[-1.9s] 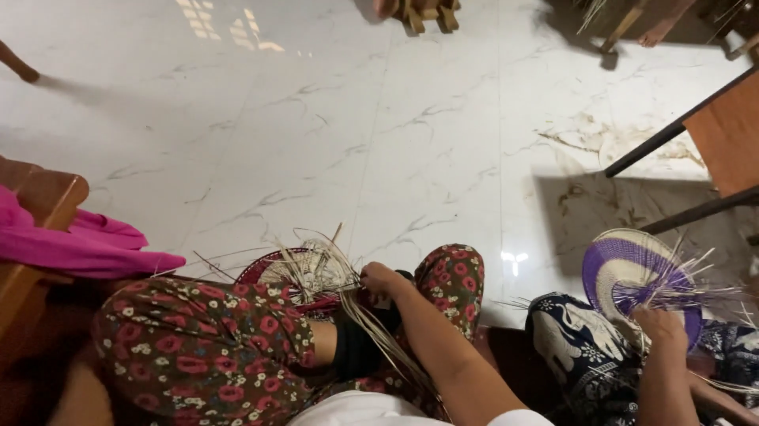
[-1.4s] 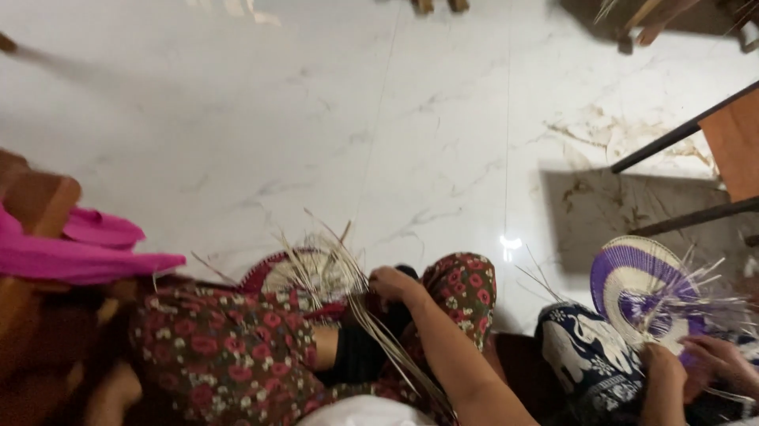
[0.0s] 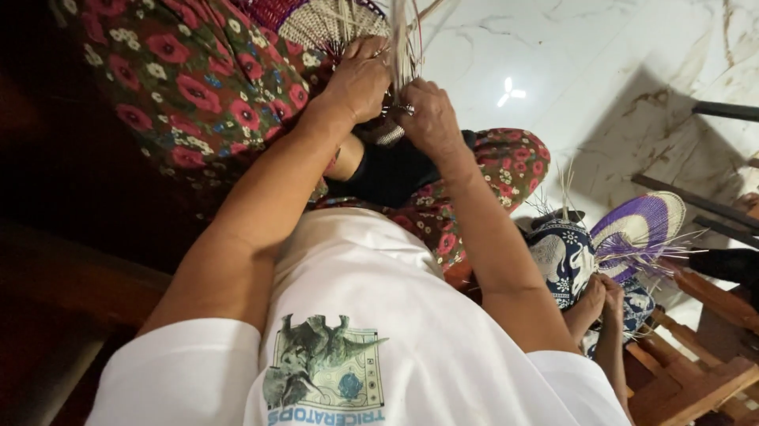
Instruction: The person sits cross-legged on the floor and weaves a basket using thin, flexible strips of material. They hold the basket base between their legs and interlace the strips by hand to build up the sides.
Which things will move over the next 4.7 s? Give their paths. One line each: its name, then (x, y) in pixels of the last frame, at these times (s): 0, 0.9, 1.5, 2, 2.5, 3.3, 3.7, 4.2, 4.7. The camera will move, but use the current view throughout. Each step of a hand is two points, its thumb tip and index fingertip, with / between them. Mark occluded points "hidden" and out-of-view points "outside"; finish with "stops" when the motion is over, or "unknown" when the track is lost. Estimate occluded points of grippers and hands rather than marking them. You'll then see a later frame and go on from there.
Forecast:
red and cream woven basket with loose strips: (338, 45) (336, 30) (340, 30) (334, 35) (335, 32) (335, 28) (331, 27) (334, 32) (337, 32)
left hand: (373, 91)/(386, 70) (388, 84)/(398, 59) (381, 81)/(385, 73) (383, 86)/(386, 79) (385, 96)/(384, 98) (389, 92)/(399, 86) (381, 83)/(380, 77) (378, 88)/(378, 95) (381, 85)/(379, 83)
right hand: (397, 112)/(402, 106) (403, 112)/(407, 110) (409, 94)/(413, 96) (406, 78)/(417, 83) (407, 73)/(414, 78) (407, 69)/(410, 68) (416, 97)/(407, 84) (410, 74)/(413, 76) (410, 94)/(419, 95)

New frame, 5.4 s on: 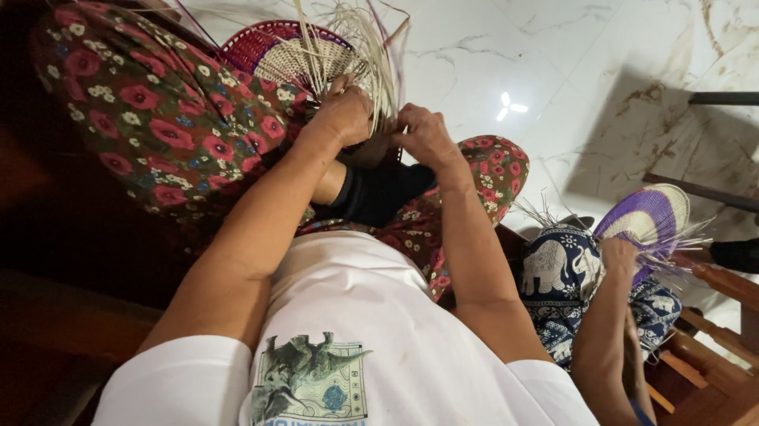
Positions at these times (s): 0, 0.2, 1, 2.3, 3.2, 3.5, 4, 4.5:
right hand: (394, 136)/(397, 133) (384, 94)/(388, 99) (390, 120)/(393, 121) (385, 98)/(386, 99) (382, 128)/(384, 120) (391, 111)/(399, 110) (399, 128)/(401, 122) (399, 130)/(399, 124)

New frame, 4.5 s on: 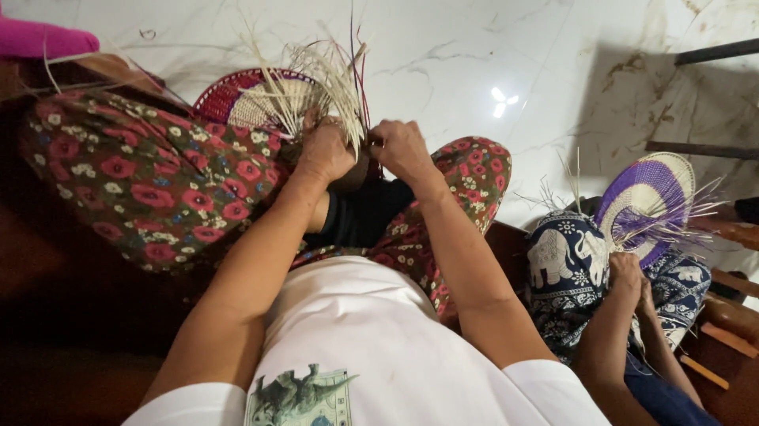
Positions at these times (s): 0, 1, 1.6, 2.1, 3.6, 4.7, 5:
left hand: (352, 143)/(346, 147) (355, 140)/(344, 145) (347, 141)/(345, 144) (357, 143)/(354, 142) (343, 135)/(343, 138) (362, 135)/(344, 139) (351, 132)/(343, 121)
right hand: (371, 151)/(370, 145) (362, 157)/(371, 151) (362, 140)/(361, 133) (360, 129)/(363, 127) (366, 131)/(366, 128) (376, 120)/(375, 116) (363, 131)/(364, 122)

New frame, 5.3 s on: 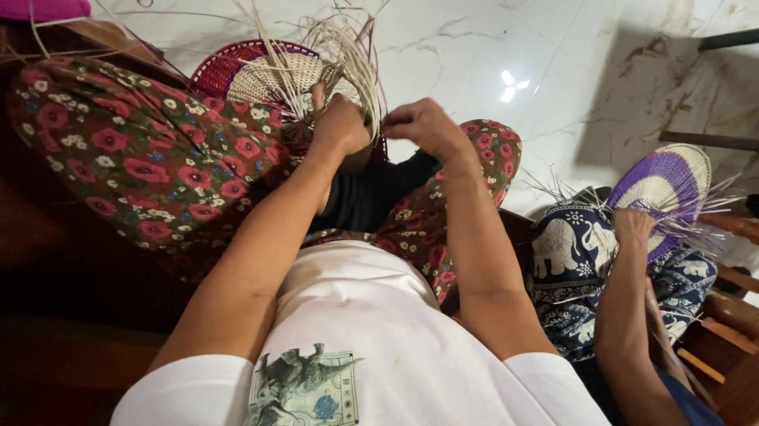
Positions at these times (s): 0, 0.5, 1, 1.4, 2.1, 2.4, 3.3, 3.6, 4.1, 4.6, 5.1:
left hand: (367, 128)/(355, 129) (372, 121)/(357, 129) (359, 124)/(358, 132) (374, 118)/(359, 134) (356, 125)/(358, 132) (359, 128)/(361, 130) (370, 121)/(368, 134) (359, 120)/(361, 131) (360, 111)/(359, 128) (352, 117)/(353, 125) (351, 115)/(356, 118)
right hand: (381, 136)/(379, 123) (387, 132)/(387, 130) (389, 120)/(388, 122) (394, 133)/(411, 142) (390, 127)/(383, 121) (389, 126)/(385, 124) (385, 88)/(388, 109) (384, 62)/(386, 85) (401, 88)/(392, 96) (375, 113)/(371, 108) (382, 125)/(374, 95)

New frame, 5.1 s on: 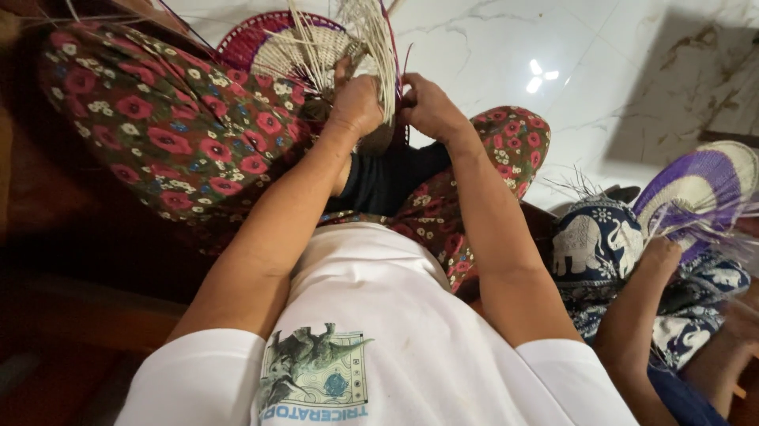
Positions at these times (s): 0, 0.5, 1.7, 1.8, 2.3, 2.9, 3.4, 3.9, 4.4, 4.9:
right hand: (405, 111)/(398, 79) (399, 93)/(396, 88) (413, 89)/(407, 79) (423, 101)/(400, 89) (406, 85)/(399, 84) (410, 100)/(403, 96) (412, 123)/(403, 122) (418, 53)/(415, 49) (410, 105)/(411, 74) (417, 101)/(410, 76)

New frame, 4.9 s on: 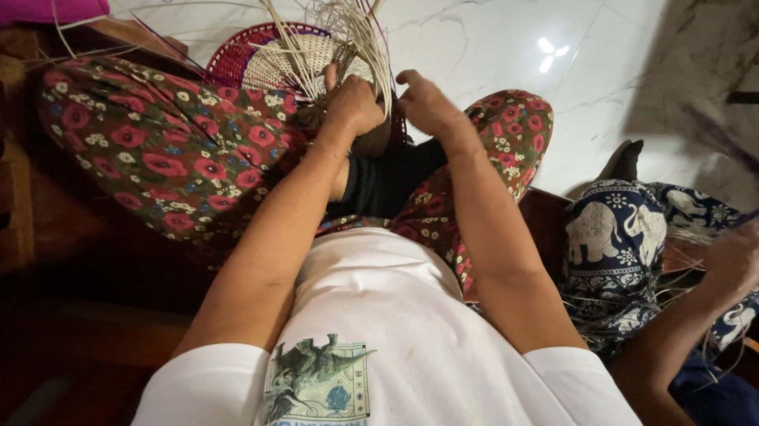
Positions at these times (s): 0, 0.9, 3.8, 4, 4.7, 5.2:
red and cream woven basket with loose strips: (305, 80) (304, 74) (344, 111) (345, 109) (340, 99) (341, 98)
right hand: (407, 104)/(400, 79) (413, 115)/(403, 108) (503, 279)/(493, 297) (532, 292)/(540, 315) (445, 121)/(447, 132) (444, 97)/(449, 98)

